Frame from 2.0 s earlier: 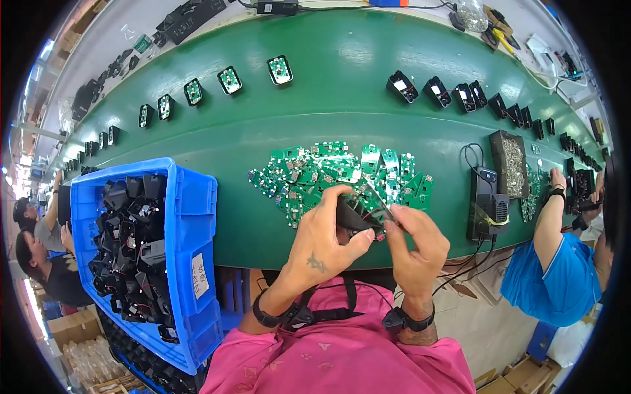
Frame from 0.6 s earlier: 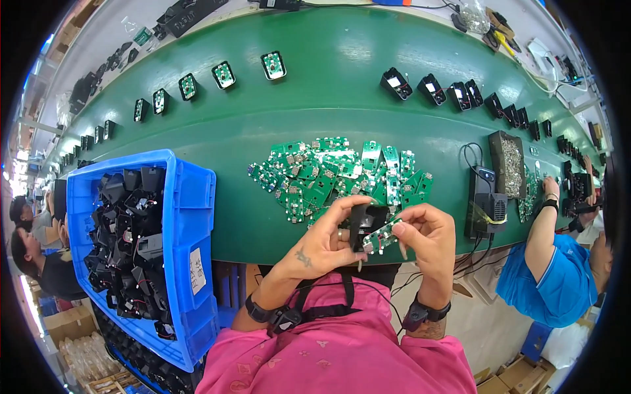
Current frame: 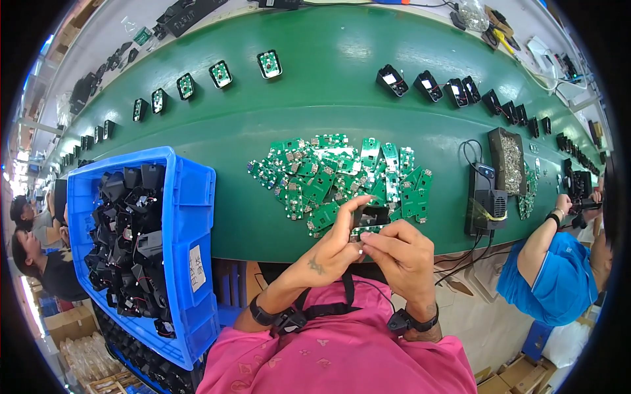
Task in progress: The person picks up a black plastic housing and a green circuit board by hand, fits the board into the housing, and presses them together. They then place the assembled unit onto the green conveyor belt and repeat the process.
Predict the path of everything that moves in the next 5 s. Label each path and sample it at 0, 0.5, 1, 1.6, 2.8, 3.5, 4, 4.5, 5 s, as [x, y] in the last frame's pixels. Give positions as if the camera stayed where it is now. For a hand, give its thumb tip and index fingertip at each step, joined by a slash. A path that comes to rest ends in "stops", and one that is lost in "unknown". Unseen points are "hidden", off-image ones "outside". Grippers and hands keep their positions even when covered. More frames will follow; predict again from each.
black plastic housing: [371, 218] [373, 225] [364, 220] [373, 233] [337, 208] [328, 204] [333, 207] [346, 212] [315, 141]
green circuit board: [368, 232] [365, 238] [367, 238] [371, 250] [334, 224] [325, 214] [334, 218] [344, 212] [314, 139]
left hand: [360, 247]/[366, 198] [360, 252]/[376, 207] [357, 248]/[356, 196] [360, 265]/[368, 210] [346, 234]/[330, 188] [324, 211]/[321, 183] [329, 223]/[327, 193] [335, 219]/[336, 192] [305, 148]/[308, 118]
right hand: [369, 247]/[368, 235] [372, 255]/[368, 244] [374, 254]/[373, 248] [377, 262]/[379, 261] [348, 233]/[351, 225] [343, 237]/[343, 237] [351, 227]/[358, 241] [355, 221]/[358, 196] [330, 142]/[325, 109]

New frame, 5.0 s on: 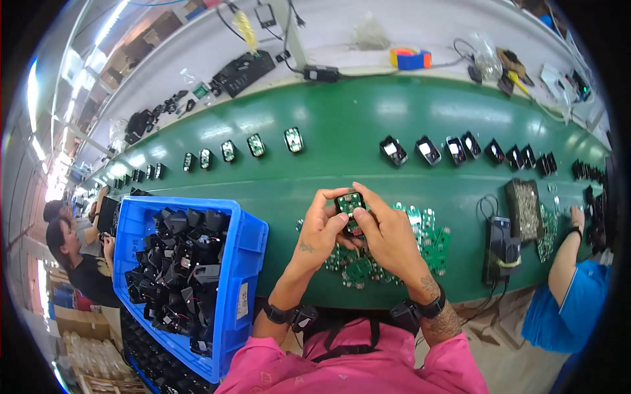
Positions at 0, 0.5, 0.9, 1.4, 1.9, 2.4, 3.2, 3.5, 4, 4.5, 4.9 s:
black plastic housing: [350, 211] [356, 131] [354, 116] [344, 117] [321, 133] [305, 139] stops
green circuit board: [350, 209] [357, 127] [353, 113] [344, 117] [322, 133] [306, 138] stops
black plastic housing: [393, 151] [393, 151] [393, 151] [393, 151] [393, 151] [388, 154] [277, 247] [282, 262] [270, 263] [236, 268] [244, 252]
green circuit board: hidden hidden hidden hidden hidden hidden hidden hidden [306, 211] [331, 184] [331, 192]
left hand: [343, 215]/[346, 192] [355, 152]/[355, 118] [355, 144]/[356, 111] [352, 150]/[351, 116] [320, 136]/[319, 126] [402, 166]/[382, 142] [300, 243]/[293, 223] [305, 257]/[301, 241] [324, 262]/[307, 223] [331, 246]/[274, 207] [335, 228]/[274, 189]
right hand: [362, 212]/[359, 185] [379, 151]/[371, 111] [376, 143]/[375, 111] [369, 140]/[361, 106] [526, 163]/[495, 148] [506, 154]/[489, 149] [329, 211]/[327, 198] [335, 212]/[326, 198] [316, 214]/[317, 208] [324, 174]/[323, 192] [316, 182]/[320, 198]

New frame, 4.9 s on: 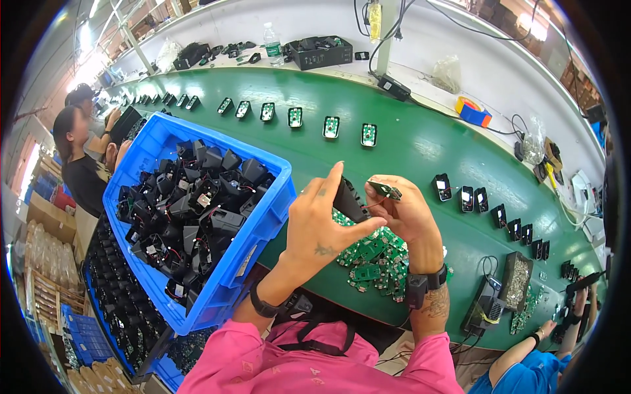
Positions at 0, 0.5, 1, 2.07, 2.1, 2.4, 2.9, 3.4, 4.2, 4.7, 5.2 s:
black plastic housing: [350, 201] [341, 186] [320, 166] [324, 169] [327, 169] [341, 168] [355, 174] [376, 186] [394, 172] [401, 165] [396, 163]
green circuit board: [385, 190] [370, 192] [353, 180] [337, 186] [340, 187] [348, 192] [359, 195] [374, 190] [389, 181] [393, 167] [387, 163]
left hand: [377, 222]/[341, 164] [369, 208]/[338, 157] [363, 208]/[338, 152] [342, 201]/[336, 161] [343, 202]/[337, 162] [349, 210]/[353, 165] [350, 216]/[358, 175] [335, 210]/[320, 160] [342, 191]/[346, 157] [348, 191]/[349, 153] [350, 181]/[353, 160]
right hand: [375, 176]/[372, 192] [371, 173]/[367, 184] [375, 168]/[369, 183] [363, 198]/[364, 197] [364, 201]/[365, 200] [369, 209]/[373, 210] [367, 212]/[367, 211] [349, 184]/[352, 188] [362, 193]/[362, 195] [370, 181]/[374, 191] [367, 179]/[368, 154]

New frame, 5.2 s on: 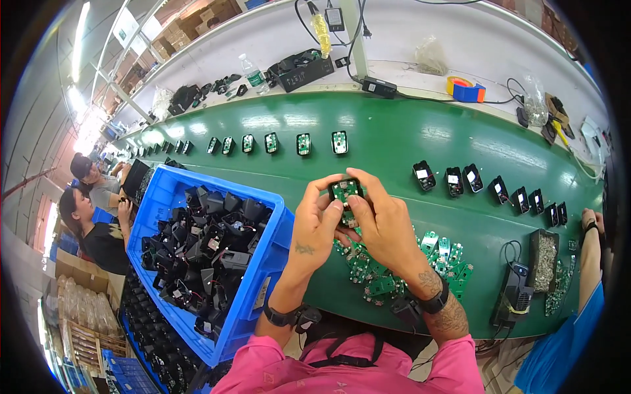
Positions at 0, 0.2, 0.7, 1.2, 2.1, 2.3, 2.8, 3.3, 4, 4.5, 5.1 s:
black plastic housing: [346, 199] [348, 197] [382, 170] [392, 148] [351, 152] stops
green circuit board: [346, 195] [348, 192] [381, 168] [393, 148] [351, 151] stops
black plastic housing: [424, 176] [424, 176] [424, 176] [424, 176] [369, 165] [386, 186] [355, 191] [352, 194] [355, 191] [352, 185] [368, 198]
green circuit board: hidden hidden hidden hidden [412, 175] [432, 163] [389, 181] [389, 185] [363, 196] [361, 195] [375, 214]
left hand: [340, 204]/[341, 181] [342, 202]/[342, 179] [366, 172]/[368, 157] [388, 157]/[378, 133] [381, 174]/[366, 155] [403, 193]/[384, 169] [380, 212]/[343, 164] [373, 216]/[342, 168] [362, 208]/[358, 172] [364, 205]/[352, 169] [366, 228]/[368, 168]
right hand: [355, 199]/[353, 172] [355, 198]/[352, 173] [390, 175]/[396, 156] [425, 202]/[425, 198] [416, 165]/[410, 164] [436, 172]/[431, 157] [401, 181]/[399, 169] [403, 183]/[399, 172] [378, 197]/[378, 183] [374, 200]/[373, 198] [389, 221]/[394, 220]

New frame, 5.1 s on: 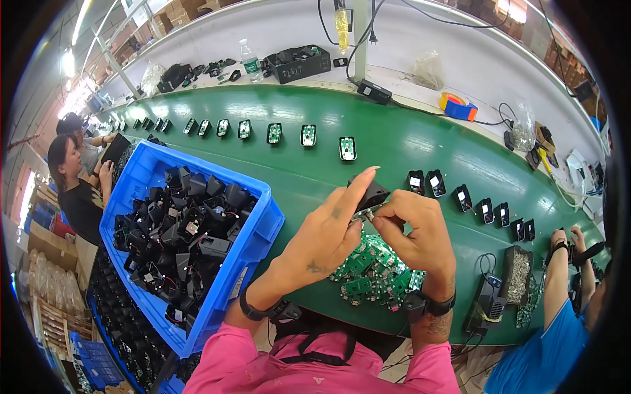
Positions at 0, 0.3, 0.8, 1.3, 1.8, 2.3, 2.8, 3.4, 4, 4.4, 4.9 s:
black plastic housing: [369, 194] [355, 194] [351, 195] [356, 204] [357, 194] [353, 196] [358, 189] [362, 161] [381, 150] [410, 167] [396, 159]
green circuit board: [366, 213] [369, 205] [348, 206] [358, 217] [356, 200] [353, 195] [357, 185] [362, 161] [378, 148] [408, 166] [395, 160]
left hand: [355, 226]/[365, 166] [354, 221]/[364, 167] [358, 229]/[346, 171] [358, 228]/[357, 188] [337, 205]/[348, 170] [345, 205]/[347, 170] [350, 196]/[353, 167] [357, 163]/[358, 149] [373, 145]/[380, 148] [405, 168]/[412, 143] [392, 163]/[396, 140]
right hand: [378, 221]/[383, 220] [371, 217]/[375, 217] [361, 202]/[364, 201] [371, 210]/[370, 212] [362, 209]/[367, 218] [366, 200]/[377, 209] [364, 190]/[363, 161] [449, 168]/[435, 157] [563, 268]/[563, 235] [422, 181]/[422, 157] [399, 186]/[405, 152]

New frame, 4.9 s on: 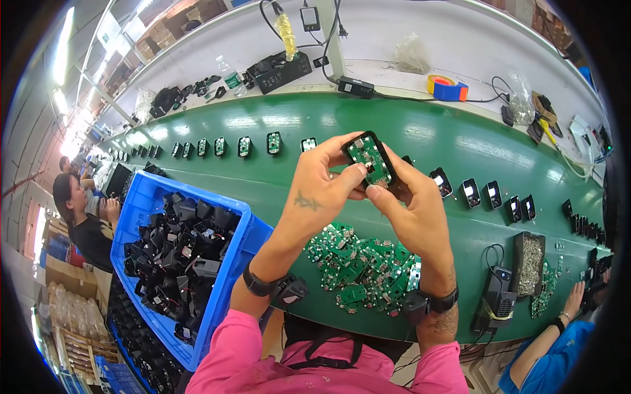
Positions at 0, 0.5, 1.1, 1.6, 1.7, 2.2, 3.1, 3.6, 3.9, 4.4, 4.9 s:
black plastic housing: [369, 161] [367, 165] [365, 162] [330, 152] stops
green circuit board: [369, 161] [366, 163] [365, 157] [330, 151] stops
black plastic housing: [406, 161] [406, 161] [406, 161] [406, 161] [406, 161] [357, 184] [293, 271] [314, 295] [322, 297] [328, 300] [324, 282]
green circuit board: hidden hidden hidden hidden hidden hidden [344, 224] [365, 283] [369, 295] [371, 293] [359, 304]
left hand: [363, 166]/[367, 139] [361, 169]/[366, 134] [352, 155]/[367, 166] [327, 152]/[324, 141] [348, 166]/[340, 136] [366, 205]/[357, 172] [314, 288]/[299, 255] [334, 315]/[311, 272] [338, 320]/[321, 277] [338, 318]/[331, 278] [332, 309]/[330, 266]
right hand: [375, 190]/[379, 150] [374, 191]/[376, 149] [368, 182]/[378, 149] [413, 157]/[412, 149] [418, 159]/[416, 154] [367, 191]/[378, 190] [347, 237]/[350, 219] [364, 259]/[362, 290] [368, 275]/[363, 304] [371, 277]/[367, 305] [369, 288]/[358, 303]

